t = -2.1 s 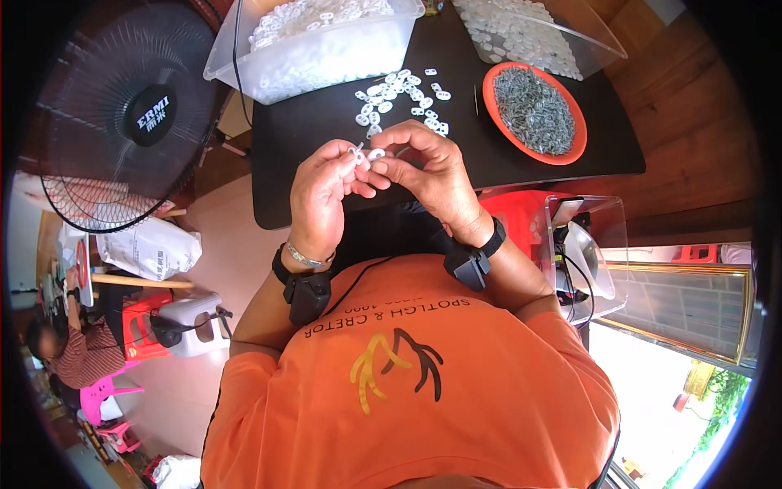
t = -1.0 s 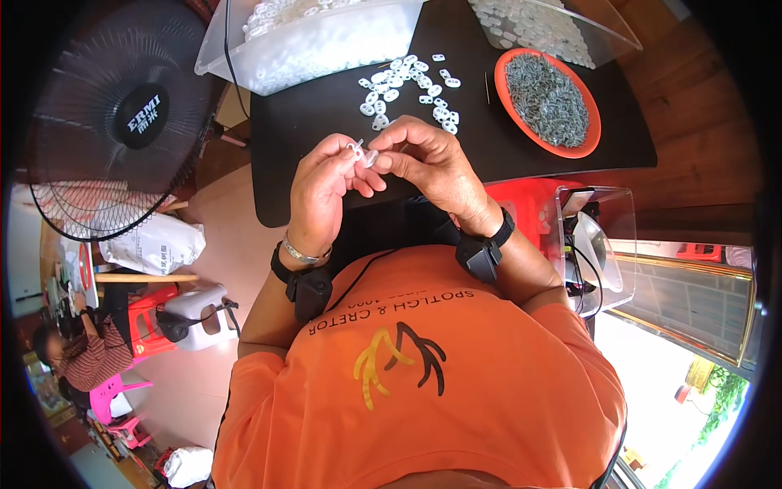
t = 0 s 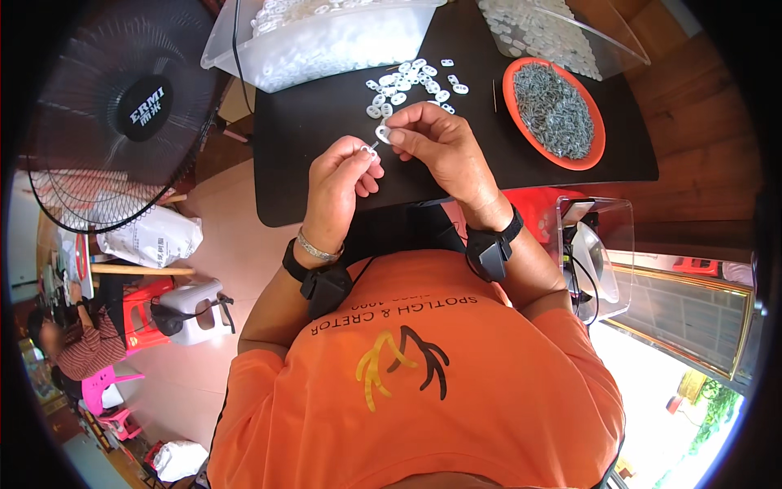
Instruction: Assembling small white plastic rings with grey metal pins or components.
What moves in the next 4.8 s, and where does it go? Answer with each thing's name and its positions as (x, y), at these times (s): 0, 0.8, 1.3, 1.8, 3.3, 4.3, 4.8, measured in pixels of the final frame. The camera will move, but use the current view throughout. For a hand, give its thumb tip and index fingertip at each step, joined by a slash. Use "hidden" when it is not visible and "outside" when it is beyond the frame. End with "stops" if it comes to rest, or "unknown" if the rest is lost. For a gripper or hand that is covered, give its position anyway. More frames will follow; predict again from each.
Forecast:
white oval two-hole plastic shell: (384, 133) (374, 145) (381, 149) (387, 158) (387, 170) hidden hidden
left hand: (364, 150)/(374, 162) (367, 152)/(379, 165) (370, 151)/(384, 162) (376, 149)/(390, 166) (366, 158)/(381, 177) (364, 159)/(381, 173) (369, 157)/(385, 172)
right hand: (393, 136)/(386, 126) (385, 149)/(380, 138) (380, 168)/(382, 140) (382, 181)/(382, 149) (378, 181)/(378, 163) (452, 60)/(451, 53) (450, 57)/(452, 56)

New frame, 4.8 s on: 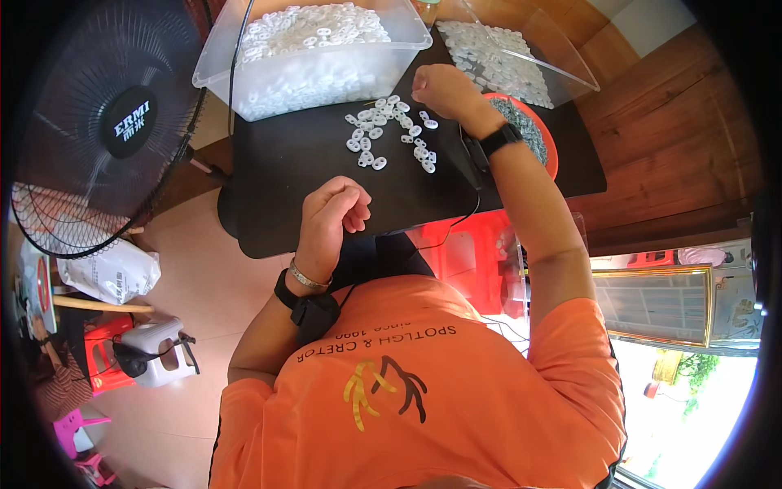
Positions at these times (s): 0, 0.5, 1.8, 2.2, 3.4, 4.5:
small grey metal spring: hidden hidden hidden hidden (388, 176) (373, 190)
left hand: (352, 189)/(366, 203) (363, 189)/(376, 197) (377, 195)/(387, 208) unknown
right hand: (419, 94)/(420, 92) (377, 188)/(377, 185) (496, 132)/(497, 128) (486, 133)/(485, 127) (402, 171)/(398, 174) (383, 187)/(383, 189)

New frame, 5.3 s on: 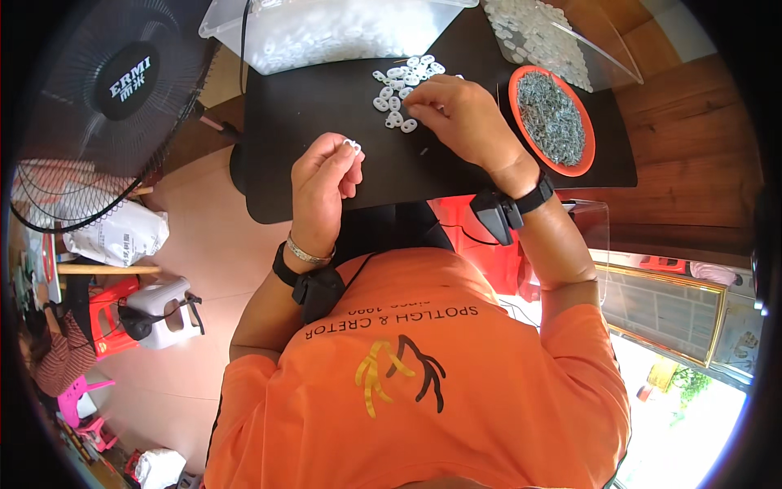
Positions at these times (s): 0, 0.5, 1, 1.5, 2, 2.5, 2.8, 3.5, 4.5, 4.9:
small white plastic insert: (353, 145) (348, 151) (349, 150) (349, 149) (370, 134) (366, 129) (365, 132) (377, 142) (397, 153) (398, 154)
small grey metal spring: (424, 152) (440, 140) (455, 129) (469, 118) hidden hidden hidden hidden (401, 147) (401, 148)
left hand: (347, 146)/(359, 159) (342, 147)/(355, 160) (344, 149)/(354, 160) (343, 147)/(354, 160) (365, 131)/(376, 147) (357, 129)/(366, 132) (357, 131)/(366, 138) (366, 139)/(379, 148) (395, 152)/(399, 168) (396, 153)/(400, 168)
right hand: (419, 107)/(415, 99) (492, 175)/(493, 164) (481, 138)/(480, 131) (480, 113)/(469, 115) (400, 97)/(394, 95) (389, 112)/(390, 107) (394, 107)/(392, 102) (404, 138)/(404, 132) (407, 135)/(407, 149) (407, 136)/(407, 149)

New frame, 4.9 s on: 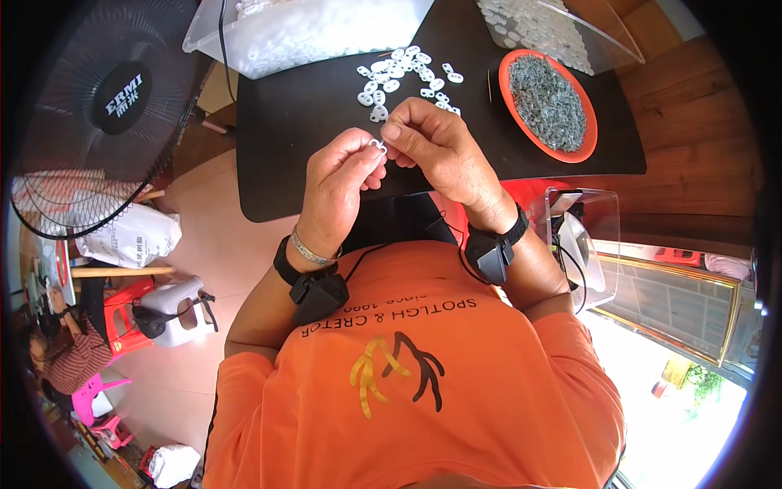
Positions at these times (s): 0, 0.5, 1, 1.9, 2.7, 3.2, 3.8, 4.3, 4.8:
small white plastic insert: (379, 147) (373, 147) (369, 146) (362, 146) (371, 133) (377, 146) stops
white oval two-hole plastic shell: (391, 86) (391, 86) (391, 86) hidden (383, 130) stops
small grey metal spring: (382, 141) (376, 146) (372, 143) (365, 138) (375, 139) (381, 140) (380, 142) (382, 144) hidden
left hand: (375, 146)/(382, 161) (372, 149)/(380, 166) (374, 156)/(378, 173) (355, 144)/(368, 162) (362, 133)/(383, 145) (371, 144)/(383, 158) stops
right hand: (386, 128)/(389, 141) (380, 139)/(386, 149) (381, 149)/(384, 156) (403, 85)/(399, 75) (396, 127)/(393, 124) (402, 126)/(394, 124) (396, 135)/(391, 127) stops

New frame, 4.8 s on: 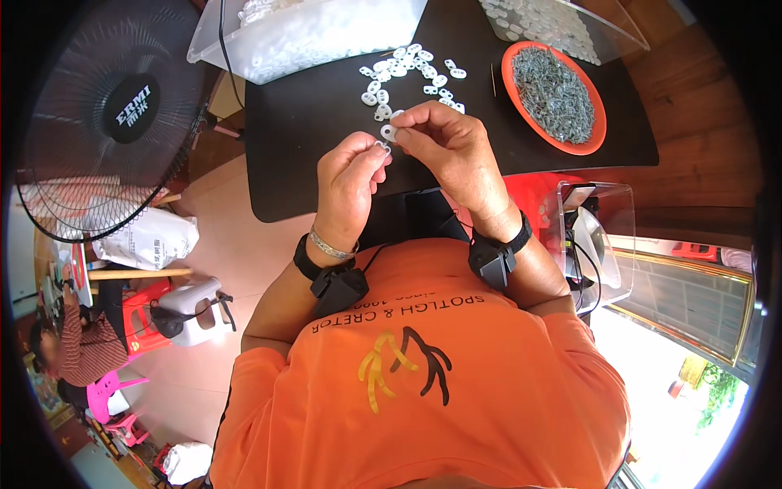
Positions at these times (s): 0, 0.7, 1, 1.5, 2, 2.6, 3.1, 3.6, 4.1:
white oval two-hole plastic shell: (389, 132) (384, 136) (387, 134) (393, 144) (393, 151) (388, 158) hidden hidden hidden
left hand: (378, 147)/(387, 161) (376, 144)/(387, 156) (376, 140)/(389, 151) (378, 132)/(393, 150) (375, 140)/(395, 157) (368, 147)/(386, 164) (363, 154)/(379, 173) (365, 138)/(388, 142) (393, 113)/(382, 96)
right hand: (401, 138)/(395, 128) (393, 146)/(389, 133) (383, 162)/(390, 129) (386, 166)/(394, 133) (383, 168)/(389, 134) (379, 173)/(382, 144) (378, 179)/(378, 157) outside (378, 100)/(363, 58)

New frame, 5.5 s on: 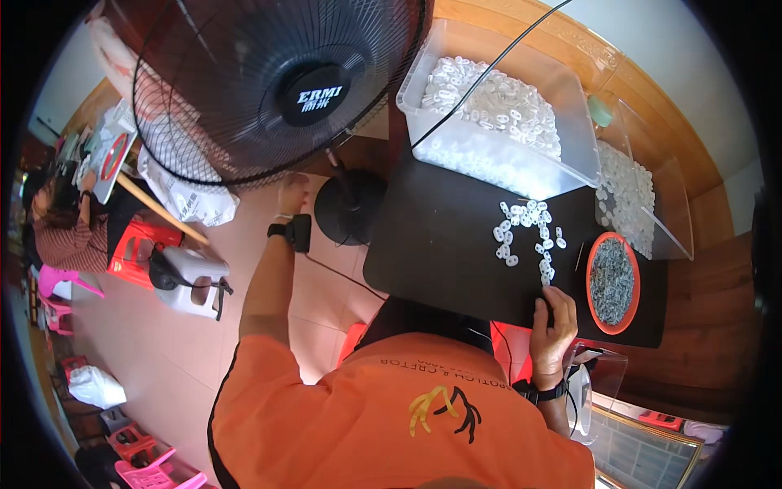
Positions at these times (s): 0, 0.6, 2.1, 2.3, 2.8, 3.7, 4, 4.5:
left hand: (305, 184)/(307, 186) (335, 164)/(333, 158) (299, 172)/(297, 167) (307, 167)/(305, 163) (305, 162)/(306, 158) (296, 182)/(299, 183) (306, 191)/(312, 190) (425, 178)/(443, 176)

